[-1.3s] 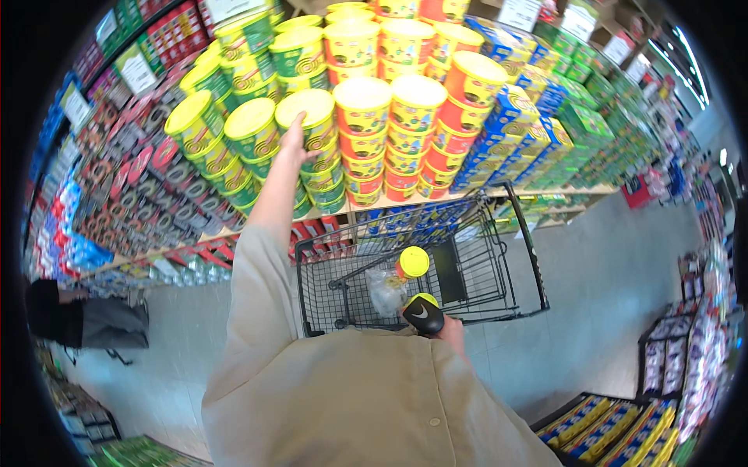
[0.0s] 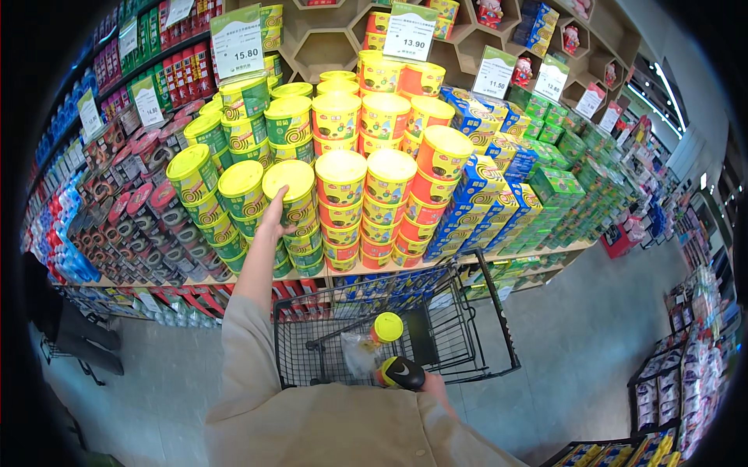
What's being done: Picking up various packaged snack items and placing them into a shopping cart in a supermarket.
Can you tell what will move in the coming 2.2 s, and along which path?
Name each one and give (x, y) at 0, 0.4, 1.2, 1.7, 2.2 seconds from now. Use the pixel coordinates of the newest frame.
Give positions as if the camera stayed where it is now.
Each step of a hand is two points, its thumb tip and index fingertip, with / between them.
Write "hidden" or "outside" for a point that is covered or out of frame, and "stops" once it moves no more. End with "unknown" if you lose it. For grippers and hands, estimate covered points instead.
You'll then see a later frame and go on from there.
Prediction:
green snack tub with yellow lid: (290, 190) (287, 189) (297, 253) (338, 356) (346, 359)
left hand: (287, 185)/(286, 197) (282, 184)/(287, 195) (277, 258)/(292, 260) (324, 362)/(334, 360) (334, 365)/(340, 365)

